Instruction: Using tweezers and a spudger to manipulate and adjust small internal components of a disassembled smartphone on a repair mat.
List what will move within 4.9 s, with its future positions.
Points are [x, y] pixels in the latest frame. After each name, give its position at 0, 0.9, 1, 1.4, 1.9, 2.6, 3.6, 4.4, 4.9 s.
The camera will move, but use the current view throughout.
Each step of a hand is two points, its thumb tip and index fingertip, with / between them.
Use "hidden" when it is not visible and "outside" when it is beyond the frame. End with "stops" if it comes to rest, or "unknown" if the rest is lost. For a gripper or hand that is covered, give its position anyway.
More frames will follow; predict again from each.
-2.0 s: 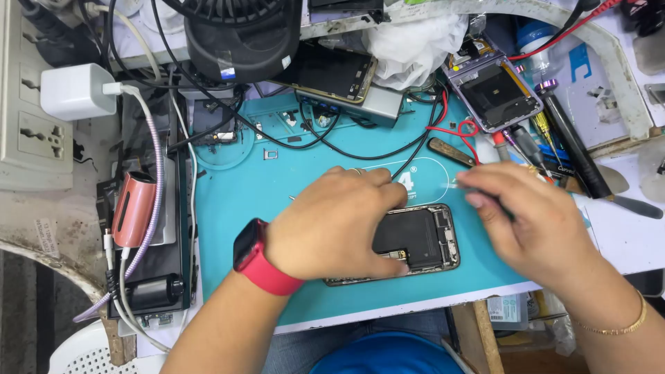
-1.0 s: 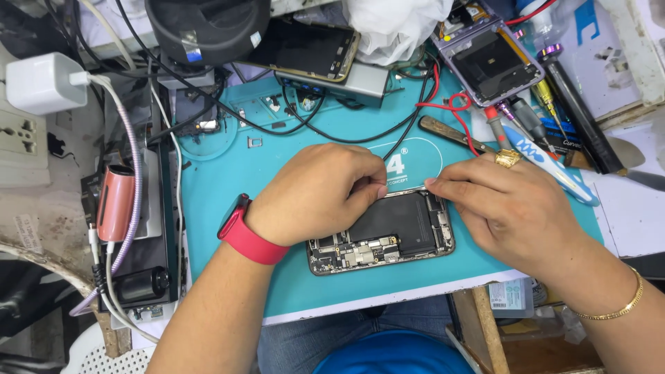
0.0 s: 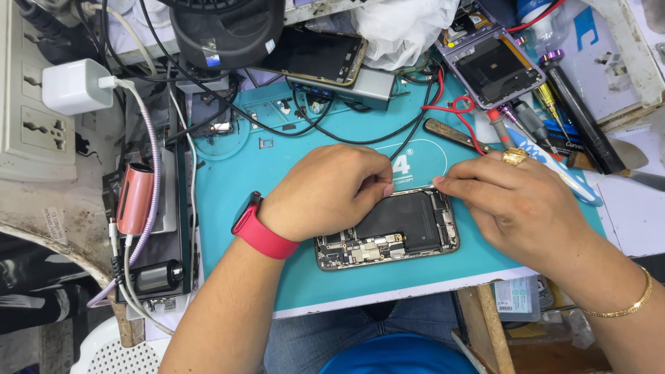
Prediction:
dark-handled metal tweezers: [431, 186] [436, 186] [438, 185] [436, 186] [433, 187] [436, 186] [436, 187] [438, 182] [445, 195]
left hand: [385, 186]/[378, 195] [385, 187]/[378, 194] [386, 186]/[377, 194] [385, 186]/[377, 195] [386, 186]/[377, 194] [386, 187]/[377, 195] [387, 187]/[378, 195] [406, 184]/[406, 181] [431, 199]/[417, 206]
right hand: [461, 183]/[439, 187] [470, 181]/[444, 183] [471, 182]/[445, 183] [467, 182]/[443, 184] [461, 183]/[441, 185] [465, 182]/[443, 185] [470, 181]/[444, 185] [468, 181]/[447, 178] [456, 200]/[456, 188]

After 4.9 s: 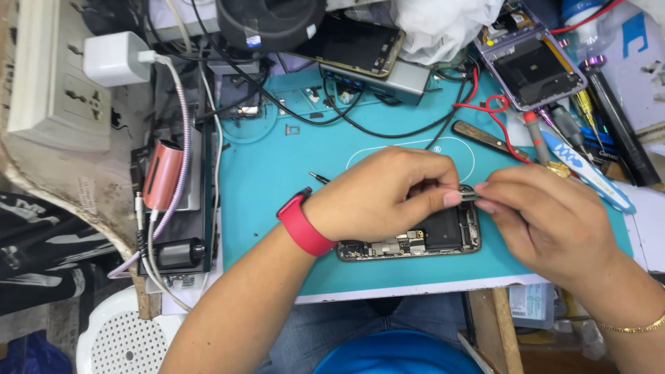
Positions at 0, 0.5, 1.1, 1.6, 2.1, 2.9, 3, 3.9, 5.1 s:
dark-handled metal tweezers: [471, 195] [495, 185] [485, 187] [487, 186] [484, 186] [479, 186] [476, 185] [469, 187] [469, 187]
left hand: [460, 197]/[444, 204] [418, 174]/[413, 170] [423, 183]/[412, 187] [423, 183]/[413, 189] [424, 183]/[413, 189] [405, 179]/[407, 189] [397, 180]/[403, 191] [392, 181]/[397, 191] [396, 181]/[397, 191]
right hand: [481, 201]/[483, 189] [517, 188]/[507, 188] [506, 187]/[498, 189] [507, 185]/[499, 187] [507, 185]/[497, 187] [505, 191]/[489, 184] [504, 189]/[487, 184] [496, 188]/[478, 184] [489, 190]/[478, 187]

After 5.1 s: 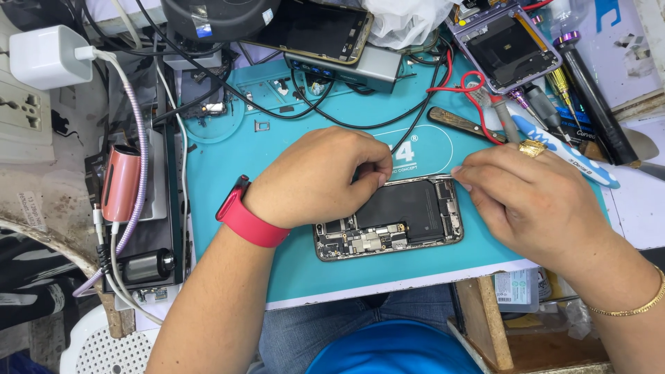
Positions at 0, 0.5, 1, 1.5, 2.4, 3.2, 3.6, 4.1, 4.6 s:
left hand: [373, 175]/[376, 185] [372, 175]/[376, 185] [372, 175]/[376, 185] [369, 176]/[376, 186] [372, 175]/[376, 185] [367, 175]/[375, 186] [369, 177]/[378, 186] [359, 176]/[366, 190] [359, 177]/[368, 188]

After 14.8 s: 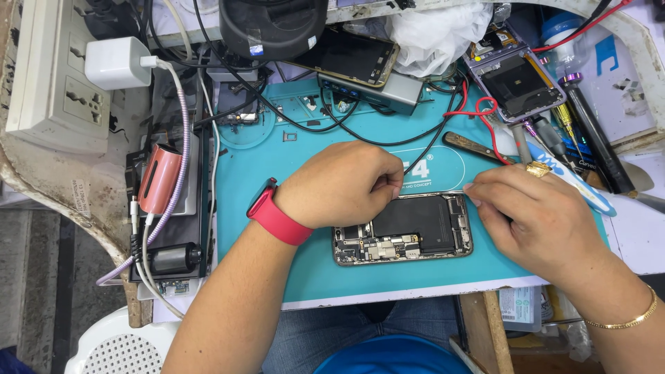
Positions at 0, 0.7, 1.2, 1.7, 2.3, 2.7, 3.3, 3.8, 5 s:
left hand: [377, 187]/[385, 200] [377, 186]/[384, 201] [379, 187]/[386, 200] [446, 195]/[439, 203] [386, 144]/[393, 134] [391, 148]/[393, 146] [393, 150]/[396, 149] [401, 154]/[401, 155] [411, 186]/[409, 189]

